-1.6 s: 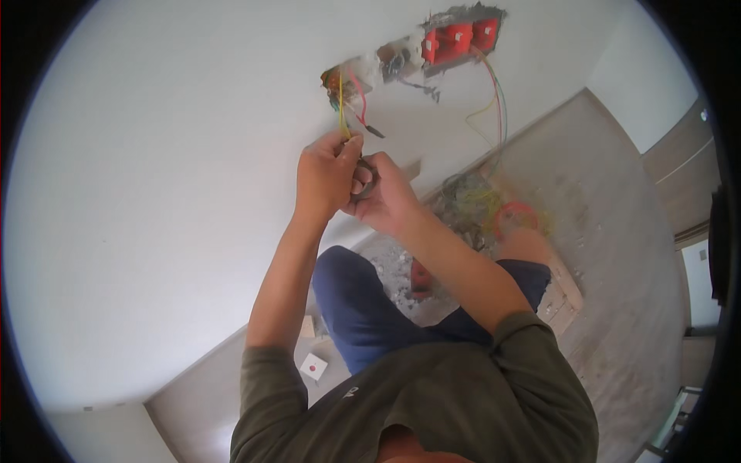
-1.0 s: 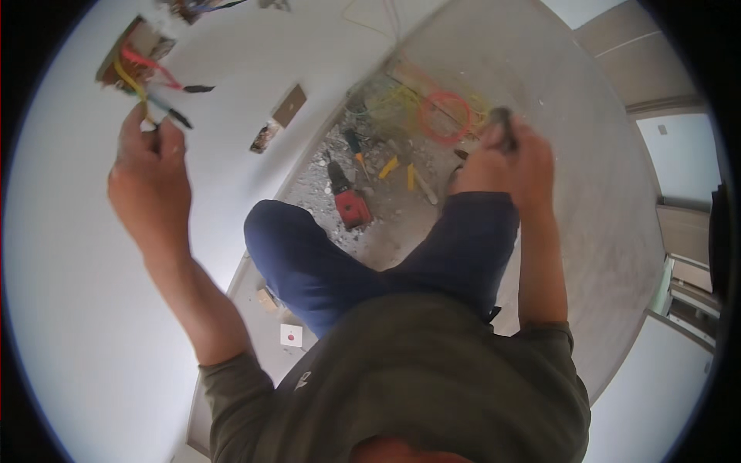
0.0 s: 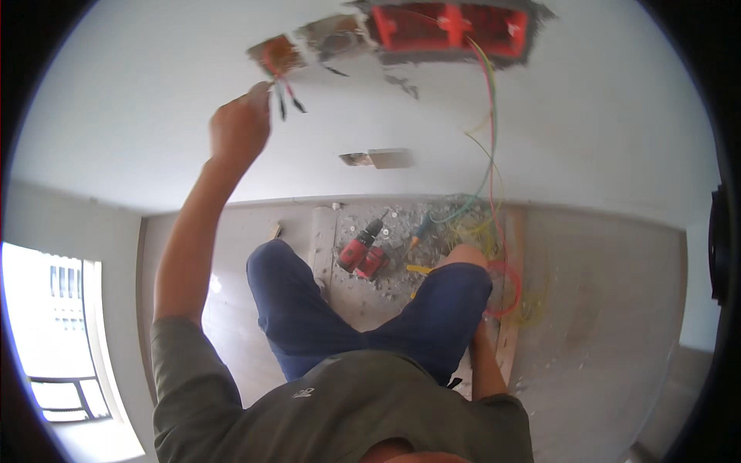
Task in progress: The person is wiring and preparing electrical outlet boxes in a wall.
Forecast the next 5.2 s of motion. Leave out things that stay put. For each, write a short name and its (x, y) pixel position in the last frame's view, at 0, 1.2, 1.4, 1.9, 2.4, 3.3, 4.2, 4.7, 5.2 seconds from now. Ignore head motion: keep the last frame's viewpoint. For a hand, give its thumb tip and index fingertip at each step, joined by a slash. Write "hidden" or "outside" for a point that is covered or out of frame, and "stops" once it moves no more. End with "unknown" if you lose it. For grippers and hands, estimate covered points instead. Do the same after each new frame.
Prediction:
short wires with taped ends: (280, 86) (292, 68) (293, 67) (293, 64) (291, 69) (288, 68) (292, 66) (295, 64) (294, 58)
long red, yellow and green wires: (492, 116) (524, 97) (531, 104) (539, 97) (536, 99) (530, 102) (520, 107) (522, 84) (515, 80)
left hand: (265, 93)/(265, 85) (299, 60)/(281, 50) (301, 77)/(284, 65) (278, 72)/(271, 66) (271, 60)/(280, 57) (265, 65)/(271, 60) (269, 64)/(278, 63) (301, 72)/(307, 79) (296, 66)/(307, 73)
right hand: (473, 314)/(466, 302) (516, 65)/(509, 85) (518, 67)/(512, 87) (528, 76)/(523, 98) (527, 80)/(517, 98) (518, 77)/(510, 90) (518, 64)/(508, 75) (520, 55)/(534, 63) (524, 51)/(513, 61)

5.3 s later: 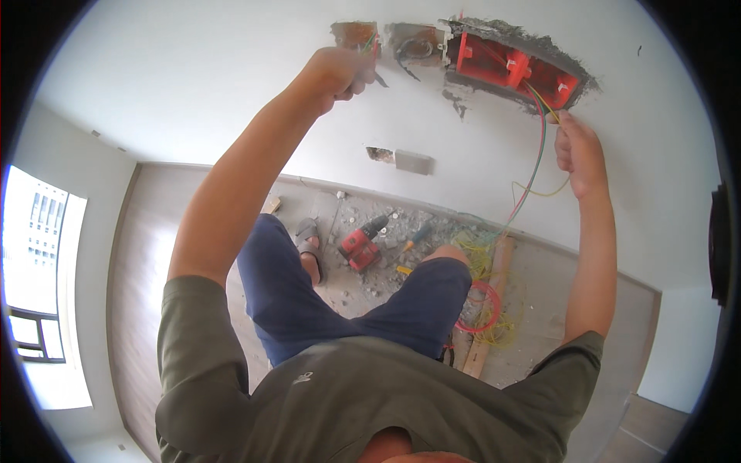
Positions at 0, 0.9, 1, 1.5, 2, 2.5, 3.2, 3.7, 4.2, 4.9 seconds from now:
long red, yellow and green wires: (549, 133) (550, 145) (551, 143) (551, 142) (548, 152) (547, 149) (560, 144) (560, 150) (558, 149) (542, 150)
left hand: (368, 59)/(373, 69) (356, 30)/(358, 35) (354, 36)/(353, 35) (356, 68)/(358, 37) (372, 64)/(361, 35) (351, 70)/(352, 56) (355, 35)/(362, 40) (357, 47)/(355, 36) (365, 60)/(360, 41) (390, 92)/(378, 75)
right hand: (563, 115)/(550, 121) (565, 151)/(554, 157) (565, 150)/(553, 156) (563, 151)/(552, 159) (565, 155)/(551, 151) (548, 138)/(542, 135) (581, 154)/(574, 150) (575, 160)/(567, 163) (572, 160)/(563, 164) (539, 159)/(545, 150)

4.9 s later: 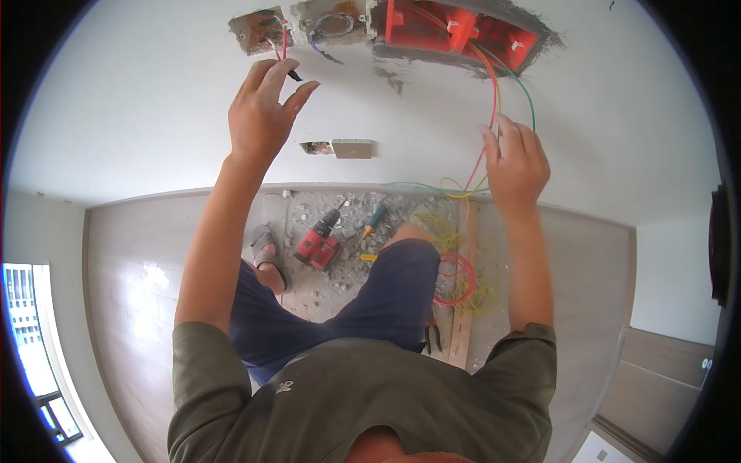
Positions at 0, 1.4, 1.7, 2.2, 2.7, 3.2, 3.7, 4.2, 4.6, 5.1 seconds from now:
short wires with taped ends: (281, 44) (285, 28) (284, 27) (283, 25) (281, 28) (277, 25) (275, 32) (278, 37) (275, 34) (273, 28)
long red, yellow and green wires: (497, 116) (515, 104) (509, 104) (507, 101) (509, 104) (506, 109) stops
left hand: (309, 81)/(292, 66) (262, 47)/(269, 41) (268, 52)/(268, 52) (287, 72)/(272, 33) (261, 70)/(252, 27) (273, 67)/(260, 26) (273, 59)/(257, 13) (265, 61)/(254, 19) (263, 56)/(253, 20) (293, 59)/(286, 39)
right hand: (494, 125)/(501, 116) (545, 124)/(540, 122) (541, 125)/(537, 122) (535, 122)/(531, 121) (536, 124)/(532, 122) (535, 127)/(530, 126) (538, 130)/(532, 126) (535, 130)/(527, 130) (533, 132)/(524, 128) (528, 133)/(532, 121)

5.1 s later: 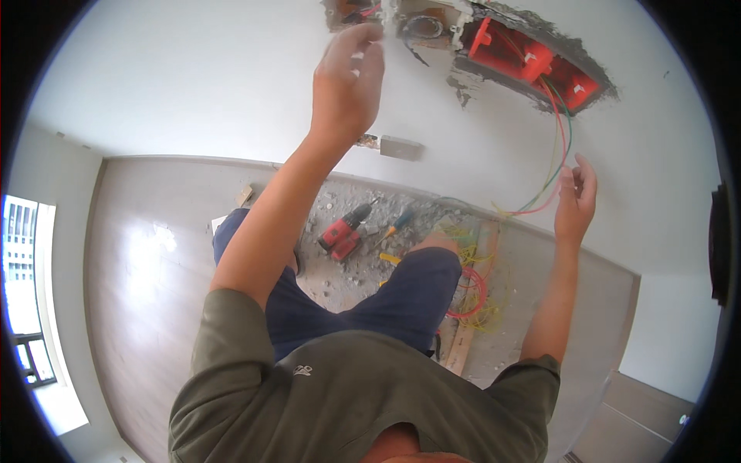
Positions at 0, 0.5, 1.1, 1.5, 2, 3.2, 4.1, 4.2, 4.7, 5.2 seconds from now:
long red, yellow and green wires: (564, 150) (564, 150) (564, 150) (564, 150) (564, 150) (559, 163) (586, 137) (590, 139) (581, 143) (577, 141)
coiled dark blue cable: (420, 29) (431, 23) stops
left hand: (380, 47)/(375, 26) (410, 14)/(409, 13) (395, 50)/(399, 30) (391, 33)/(400, 12) (404, 80)/(420, 58) (505, 45)/(511, 58) (495, 47)/(508, 62) (506, 60)/(515, 73) (507, 55)/(512, 55) (490, 62)/(504, 80)
right hand: (569, 169)/(574, 158) (479, 134)/(479, 107) (435, 70)/(422, 34) (428, 54)/(417, 31) (450, 87)/(448, 44) (516, 193)/(522, 178) (576, 139)/(571, 128) (575, 139)/(569, 125) (565, 168)/(557, 154) (557, 163)/(557, 144)

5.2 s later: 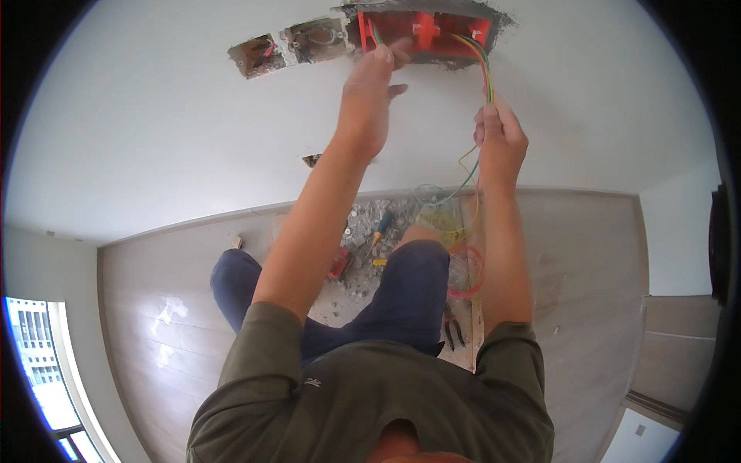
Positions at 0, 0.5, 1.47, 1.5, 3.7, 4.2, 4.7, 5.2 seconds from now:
long red, yellow and green wires: (487, 81) (464, 78) (466, 71) (464, 72) (456, 179) stops
yellow-handled wire stripper: (379, 263) (379, 263) (379, 263) (379, 263) (379, 263) (386, 285) (387, 277) (389, 264)
left hand: (380, 50)/(400, 60) (364, 67)/(384, 78) (393, 93)/(409, 100) (389, 93)/(405, 100) unknown
right hand: (487, 112)/(481, 95) (471, 104)/(462, 92) (482, 72)/(458, 72) (477, 83)/(455, 83) (492, 174)/(493, 166) (382, 269)/(381, 268) (369, 271)/(370, 270) (405, 257)/(407, 254)

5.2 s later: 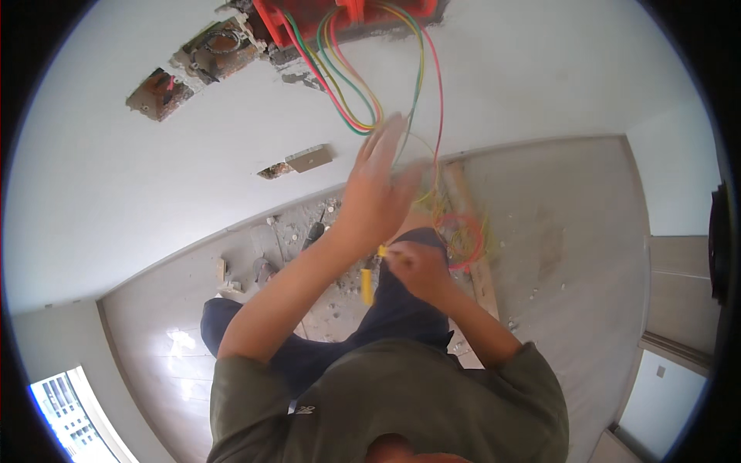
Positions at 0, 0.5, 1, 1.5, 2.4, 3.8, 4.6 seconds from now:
yellow-handled wire stripper: (373, 269) (508, 207) (487, 168) (466, 151) (473, 140) (479, 126) (459, 123)
left hand: (413, 161)/(401, 128) (430, 129)/(443, 127) (418, 131)/(421, 138) (425, 124)/(428, 127) (419, 124)/(428, 123) (409, 122)/(423, 122) (415, 121)/(430, 129)
right hand: (388, 259)/(390, 253) (521, 251)/(505, 213) (497, 191)/(472, 156) (467, 201)/(453, 141) (475, 172)/(450, 119) (491, 161)/(457, 134) (466, 150)/(427, 108)

